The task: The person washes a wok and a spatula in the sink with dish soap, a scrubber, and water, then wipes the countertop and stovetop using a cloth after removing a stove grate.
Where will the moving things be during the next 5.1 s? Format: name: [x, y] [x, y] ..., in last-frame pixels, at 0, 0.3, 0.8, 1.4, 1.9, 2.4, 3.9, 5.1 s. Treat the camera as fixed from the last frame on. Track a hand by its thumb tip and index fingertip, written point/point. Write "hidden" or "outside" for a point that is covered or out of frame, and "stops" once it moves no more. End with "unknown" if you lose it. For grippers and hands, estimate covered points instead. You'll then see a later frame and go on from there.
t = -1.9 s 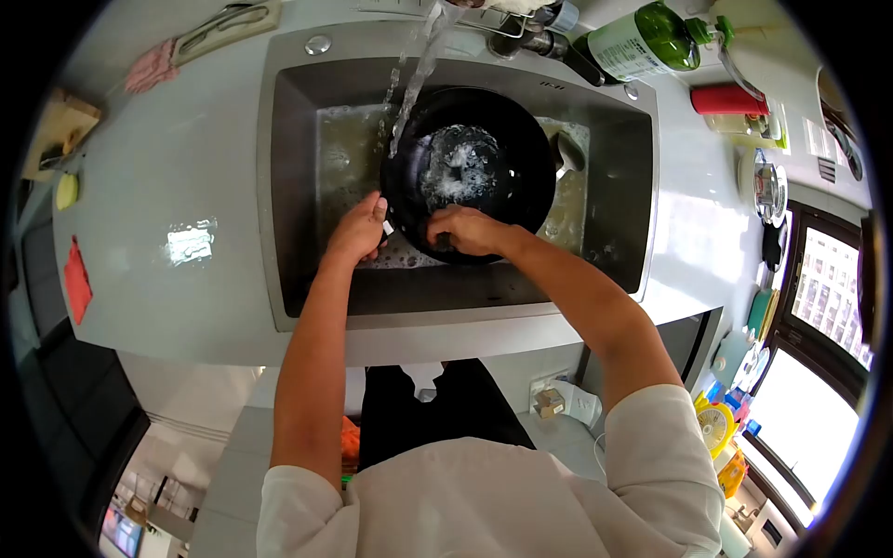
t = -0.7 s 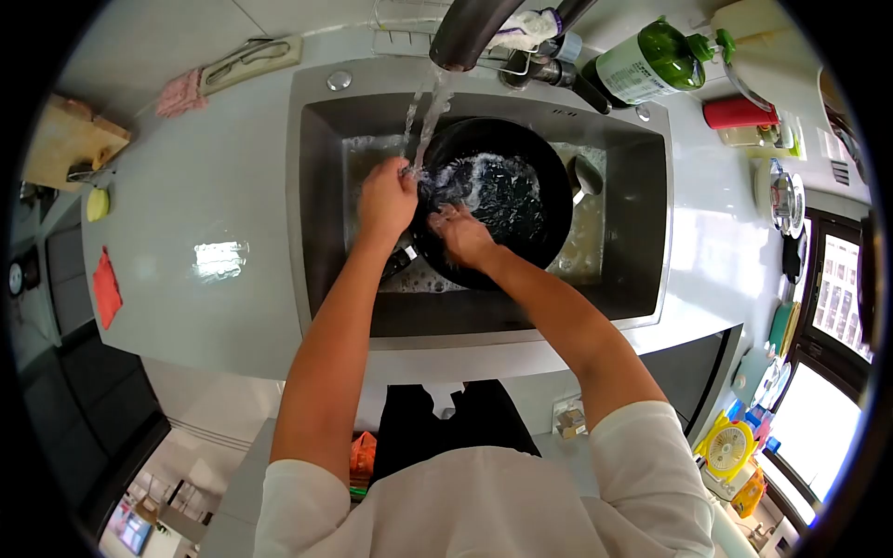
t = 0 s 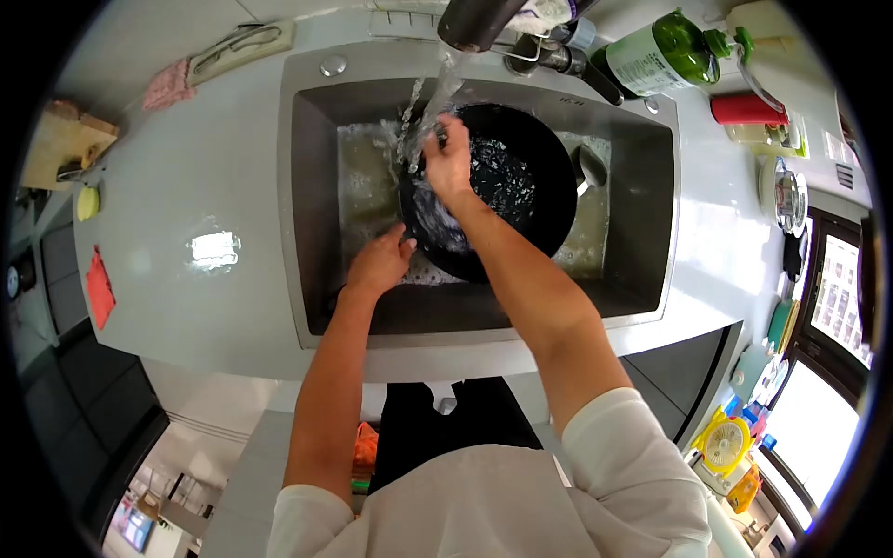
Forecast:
steel wool scrubber: [438, 135] [431, 151] [420, 167] [491, 130] [426, 176] [482, 201] [501, 191] [409, 168]
left hand: [411, 241]/[401, 227] [411, 242]/[400, 227] [411, 242]/[399, 225] [411, 244]/[400, 229] [413, 245]/[399, 226] [404, 268]/[396, 228] [428, 237]/[433, 215] [371, 182]/[369, 157]
right hand: [424, 142]/[433, 125] [419, 158]/[422, 143] [418, 171]/[422, 156] [503, 154]/[494, 144] [432, 188]/[428, 165] [476, 206]/[491, 192] [504, 198]/[501, 183] [417, 134]/[426, 132]

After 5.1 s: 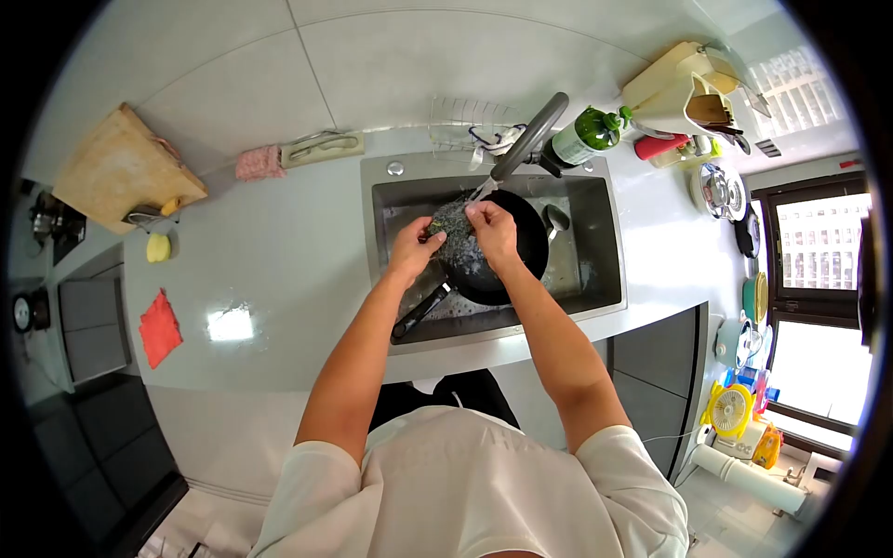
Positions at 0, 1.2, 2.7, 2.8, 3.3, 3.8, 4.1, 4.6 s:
steel wool scrubber: [453, 230] [433, 168] [454, 135] stops
metal spatula with wooden handle: [551, 234] [551, 234] [545, 245] [543, 245] [555, 247] [496, 208] [493, 204] [490, 218]
left hand: [445, 235]/[439, 223] [412, 164]/[417, 152] [538, 260]/[538, 252] [533, 262]/[533, 254] [524, 255]/[524, 251] [439, 205]/[452, 213] [461, 211]/[448, 226] [453, 208]/[432, 228]
right hand: [467, 210]/[469, 209] [438, 196]/[443, 181] [551, 243]/[550, 243] [545, 242]/[543, 242] [562, 231]/[562, 236] [513, 198]/[512, 203] [508, 193]/[506, 198] [500, 211]/[501, 212]

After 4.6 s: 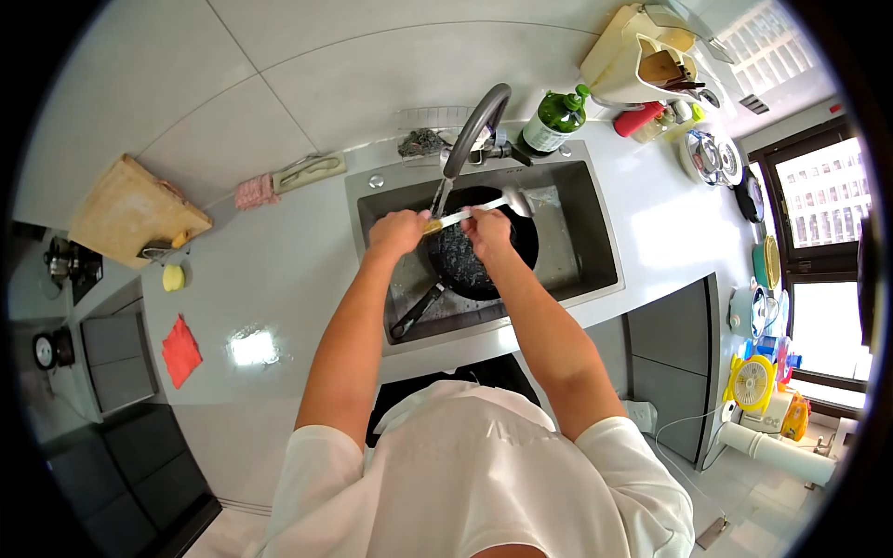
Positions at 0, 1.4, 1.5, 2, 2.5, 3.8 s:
metal spatula with wooden handle: [465, 215] [425, 268] [425, 269] [428, 284] [449, 222] [367, 275]
left hand: [424, 209]/[410, 230] [432, 237]/[435, 241] [435, 247]/[443, 253] [433, 244]/[441, 254] [443, 226]/[447, 227] [373, 285]/[363, 272]
right hand: [473, 206]/[475, 207] [460, 195]/[454, 199] [456, 198]/[456, 193] [449, 210]/[455, 219] [501, 185]/[493, 185] [380, 265]/[374, 261]

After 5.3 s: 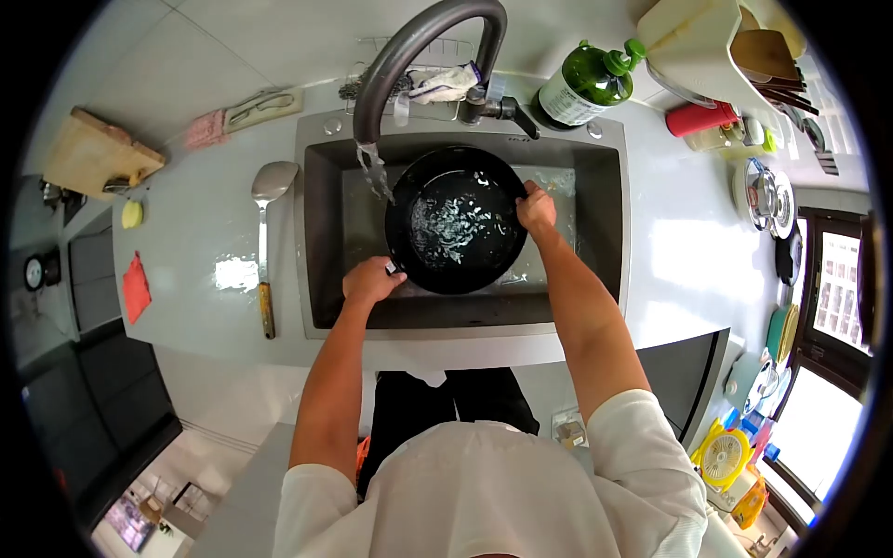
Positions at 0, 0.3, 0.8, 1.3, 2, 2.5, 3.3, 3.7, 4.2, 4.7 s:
black wok: [456, 220] [454, 211] [389, 228] [390, 229] [429, 225] [455, 228] [456, 205] [408, 224] [397, 219] [352, 240]
left hand: [405, 277]/[392, 272] [378, 269]/[366, 269] [321, 304]/[312, 301] [320, 300]/[310, 301] [349, 286]/[336, 281] [379, 282]/[368, 272] [369, 255]/[359, 249] [322, 276]/[311, 266] [302, 288]/[289, 288] [260, 315]/[250, 315]
right hand: [518, 198]/[525, 187] [521, 207]/[530, 201] [468, 195]/[480, 195] [469, 198]/[483, 200] [517, 200]/[527, 201] [538, 202]/[543, 196] [545, 200]/[552, 197] [492, 211]/[499, 209] [490, 219]/[505, 223] [462, 250]/[475, 256]

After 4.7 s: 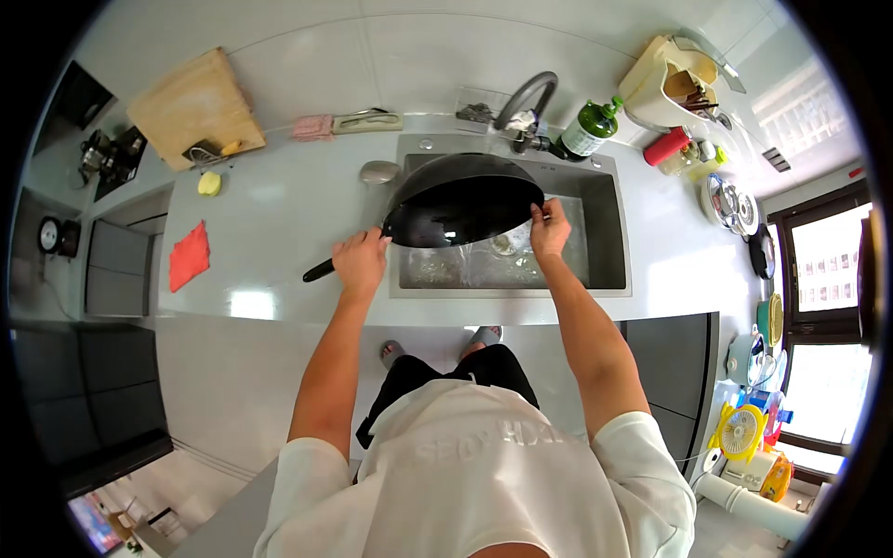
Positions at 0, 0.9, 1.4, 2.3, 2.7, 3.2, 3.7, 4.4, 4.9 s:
black wok: [462, 201] [295, 227] [300, 222] stops
metal spatula with wooden handle: [371, 193] [371, 193] [371, 193] [334, 238] [297, 261] stops
left hand: [389, 238]/[379, 238] [255, 289]/[251, 294] [258, 280]/[250, 283] [257, 267]/[256, 257] [236, 275]/[235, 264] [376, 223]/[377, 211] [489, 163]/[492, 172] [389, 200]/[387, 200] [191, 331]/[193, 323]
right hand: [534, 206]/[542, 209] [334, 188]/[342, 185] [352, 184]/[359, 185] [332, 218]/[334, 223] [297, 254]/[295, 262] [412, 220]/[408, 219] [559, 165]/[573, 159] [461, 203]/[465, 181] [235, 297]/[226, 279]

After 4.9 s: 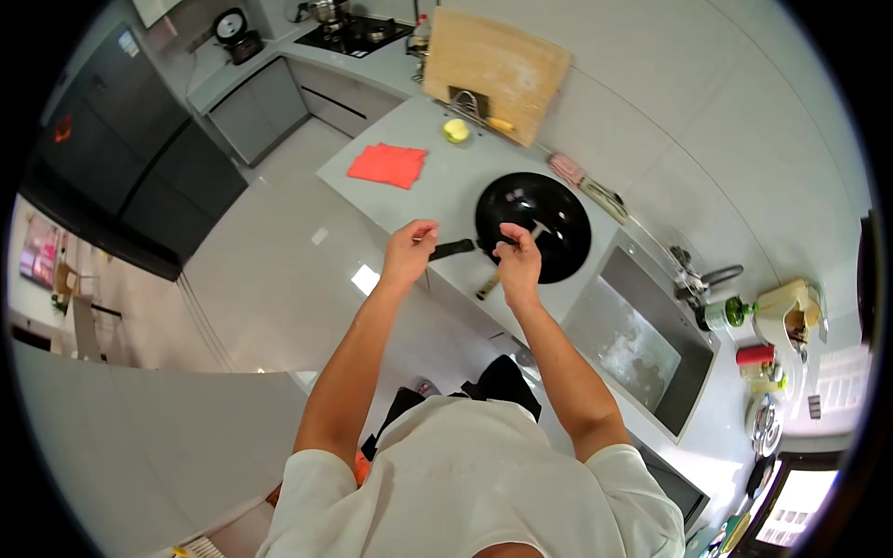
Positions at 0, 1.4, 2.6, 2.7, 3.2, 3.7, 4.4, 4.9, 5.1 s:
red cloth: [388, 165] [353, 133] [376, 67] [378, 72] [373, 68] [380, 74] [385, 60] [421, 47] [421, 45]
left hand: [436, 233]/[438, 227] [284, 97]/[287, 97] [359, 50]/[363, 48] [360, 50]/[365, 46] [361, 52]/[364, 48] [360, 51]/[362, 48] [368, 40]/[373, 37] [379, 32]/[383, 29] [380, 33]/[384, 30]
right hand: [502, 246]/[506, 227] [349, 112]/[355, 113] [360, 60]/[375, 56] [364, 64]/[379, 62] [362, 61]/[376, 56] [362, 66]/[377, 62] [377, 48]/[389, 45] [417, 34]/[425, 33] [417, 34]/[424, 30]

